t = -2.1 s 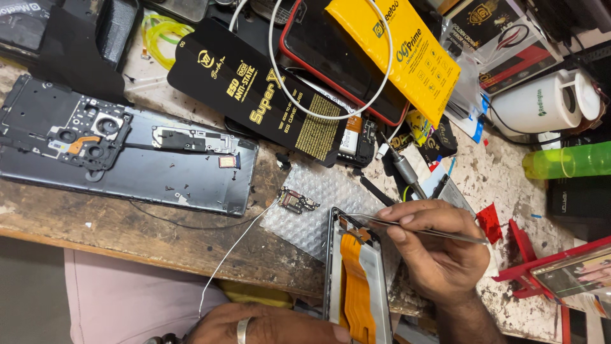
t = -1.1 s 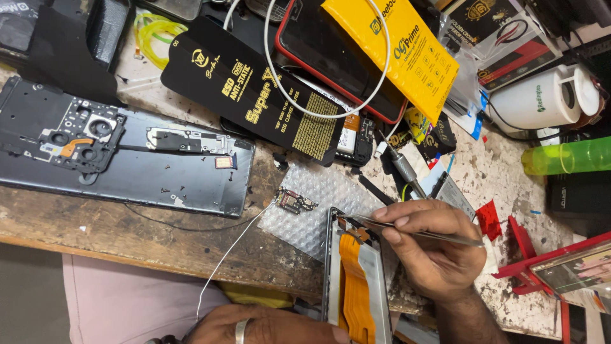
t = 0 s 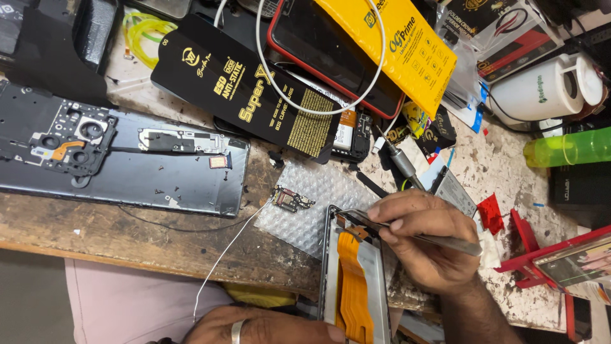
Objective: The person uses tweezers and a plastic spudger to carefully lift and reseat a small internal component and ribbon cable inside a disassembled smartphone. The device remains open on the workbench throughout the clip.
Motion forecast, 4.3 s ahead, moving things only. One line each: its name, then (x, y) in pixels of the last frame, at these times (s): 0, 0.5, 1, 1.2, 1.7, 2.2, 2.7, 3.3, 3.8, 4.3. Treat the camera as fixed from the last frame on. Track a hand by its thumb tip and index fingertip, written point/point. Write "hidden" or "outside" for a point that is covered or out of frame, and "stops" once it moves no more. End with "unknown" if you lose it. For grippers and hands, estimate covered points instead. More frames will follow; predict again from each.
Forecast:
left hand: outside/(327, 337) outside/(326, 329) outside/(327, 329) outside/(329, 326) outside/(326, 330) outside/(326, 329) outside/(324, 333) outside/(326, 327) outside outside
right hand: (384, 228)/(401, 227) (386, 226)/(404, 225) (388, 225)/(408, 222) (387, 225)/(407, 223) (386, 224)/(405, 221) (384, 226)/(405, 223) (384, 227)/(405, 226) (389, 224)/(412, 223) (392, 219)/(413, 214) (390, 218)/(409, 217)

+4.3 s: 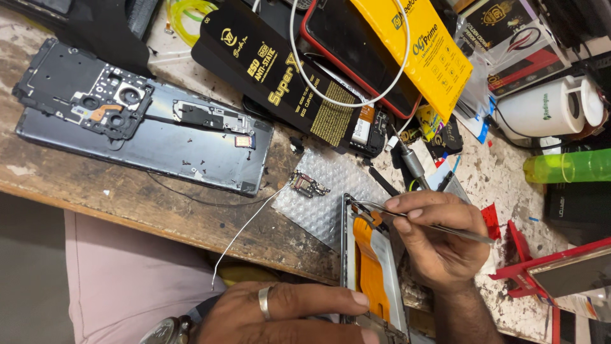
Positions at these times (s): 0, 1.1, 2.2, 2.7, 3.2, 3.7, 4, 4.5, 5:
metal tweezers: (425, 223) (425, 223) (422, 219) (423, 217) (422, 215) (422, 215) (424, 214) (499, 200) (477, 212)
left hand: outside/(348, 336) (329, 328)/(347, 313) (324, 328)/(343, 321) outside/(348, 325) outside/(344, 324) (330, 343)/(347, 321) outside/(346, 322) outside/(347, 326) (320, 329)/(333, 305)
right hand: (401, 216)/(420, 215) (403, 216)/(422, 214) (401, 214)/(418, 213) (404, 216)/(420, 211) (404, 215)/(419, 209) (404, 213)/(419, 208) (405, 214)/(420, 207) (495, 198)/(500, 184) (487, 241)/(467, 208)

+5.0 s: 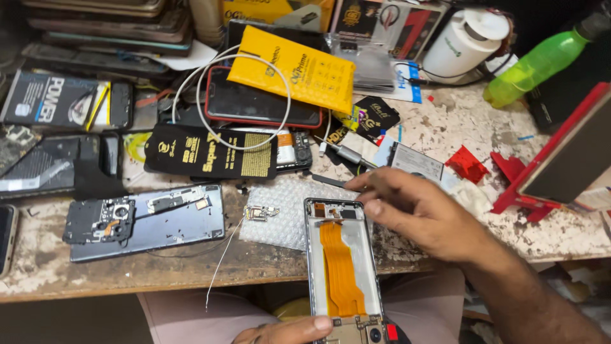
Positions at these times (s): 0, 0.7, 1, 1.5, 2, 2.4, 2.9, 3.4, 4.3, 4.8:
opened smartphone with orange ribbon cable: (344, 282) (330, 233) (318, 234) (292, 243) (285, 251) (279, 259) (295, 301) (290, 331) (253, 329) (305, 310)
metal tweezers: (382, 186) (422, 193) (422, 216) (413, 213) (373, 228) (376, 224) (390, 229) (390, 229) (390, 229) hidden
small circuit board with antenna wires: (261, 213) (261, 213) (261, 213) (261, 213) (261, 213) (261, 213) (261, 213) (261, 213) (247, 222) (325, 222)
left hand: (313, 334)/(315, 310) (259, 283)/(250, 237) (250, 270)/(240, 222) (229, 267)/(228, 225) (215, 259)/(216, 219) (209, 268)/(212, 227) (218, 336)/(217, 304) (272, 309)/(291, 290) (227, 304)/(238, 263) (287, 283)/(297, 245)
right hand: (372, 206)/(356, 188) (403, 199)/(393, 179) (400, 220)/(395, 191) (406, 225)/(391, 199) (380, 239)/(375, 222) (381, 234)/(387, 217) (358, 297)/(347, 256) (335, 292)/(313, 263) (255, 233)/(261, 215) (342, 231)/(342, 219)

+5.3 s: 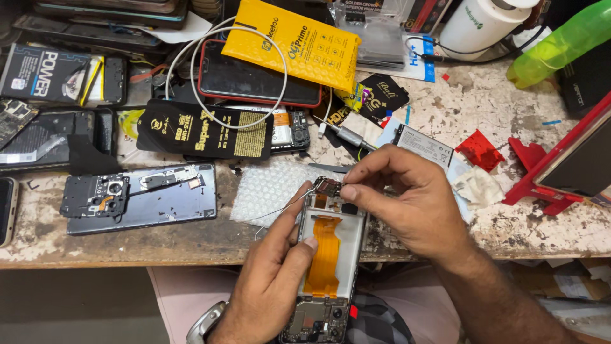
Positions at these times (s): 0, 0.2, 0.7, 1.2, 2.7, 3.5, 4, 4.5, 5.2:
opened smartphone with orange ribbon cable: (327, 269) (324, 270) (322, 273) (319, 272) (323, 271) (320, 271) (318, 273) stops
small circuit board with antenna wires: (329, 187) (325, 191) (323, 194) (322, 197) (318, 200) (316, 200) (315, 200) (316, 204) (316, 205)
left hand: (307, 244)/(307, 191) (306, 243)/(305, 190) (303, 243)/(302, 186) (303, 242)/(302, 182) (303, 246)/(304, 186) (302, 244)/(301, 183) (303, 245)/(299, 179) (305, 233)/(303, 185) (308, 233)/(303, 186)
right hand: (350, 194)/(355, 180) (342, 197)/(348, 189) (343, 202)/(343, 191) (346, 201)/(340, 193) (347, 212)/(337, 196) (339, 219)/(335, 202) (337, 219)/(334, 201) (345, 224)/(334, 209) (346, 227)/(328, 206)

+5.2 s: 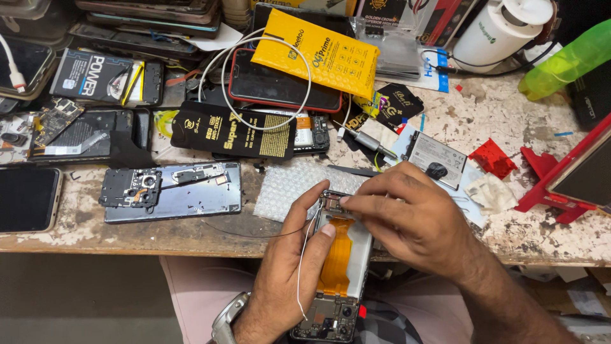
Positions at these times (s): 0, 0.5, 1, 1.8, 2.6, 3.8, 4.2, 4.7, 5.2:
opened smartphone with orange ribbon cable: (336, 269) (327, 278) (329, 279) (331, 274) (330, 279) stops
small circuit board with antenna wires: (335, 204) (334, 210) (333, 213) (324, 213) (328, 213) (330, 212) (333, 214) stops
black plastic spudger: (354, 171) (354, 171) (354, 171) (354, 171) (367, 172) (431, 208) (406, 215) (407, 186) (410, 193)
left hand: (329, 227)/(324, 184) (327, 221)/(325, 203) (324, 218)/(325, 206) (315, 215)/(320, 205) (315, 215)/(324, 207) (318, 216)/(322, 206) (322, 219)/(324, 207) stops
right hand: (364, 223)/(349, 201) (362, 237)/(346, 220) (357, 227)/(358, 212) (373, 220)/(376, 207) (395, 180)/(399, 172) (388, 231)/(405, 205) (369, 230)/(378, 211) (377, 216)/(387, 194) (375, 223)/(384, 202)

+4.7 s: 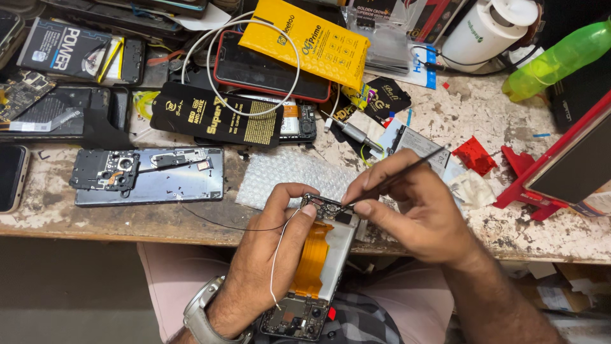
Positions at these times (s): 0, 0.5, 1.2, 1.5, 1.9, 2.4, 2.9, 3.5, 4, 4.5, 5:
black plastic spudger: (393, 178) (396, 184) (372, 231) (356, 224) (347, 232) (344, 235) (345, 243) (344, 246) stops
left hand: (307, 210)/(311, 199) (310, 211)/(312, 199) (309, 209)/(313, 200) (310, 211)/(312, 198) (313, 211)/(317, 189) (312, 218)/(320, 189) (314, 220)/(320, 190) (313, 220)/(323, 189) (307, 226)/(315, 183) (310, 224)/(317, 185) (308, 222)/(317, 191)
right hand: (363, 207)/(374, 185) (361, 214)/(370, 193) (347, 230)/(346, 213) (343, 224)/(342, 203) (342, 224)/(340, 205) (356, 235)/(342, 208) (361, 231)/(348, 210) (349, 227)/(326, 209) (348, 235)/(326, 205) (349, 235)/(326, 207) (344, 225)/(325, 205)

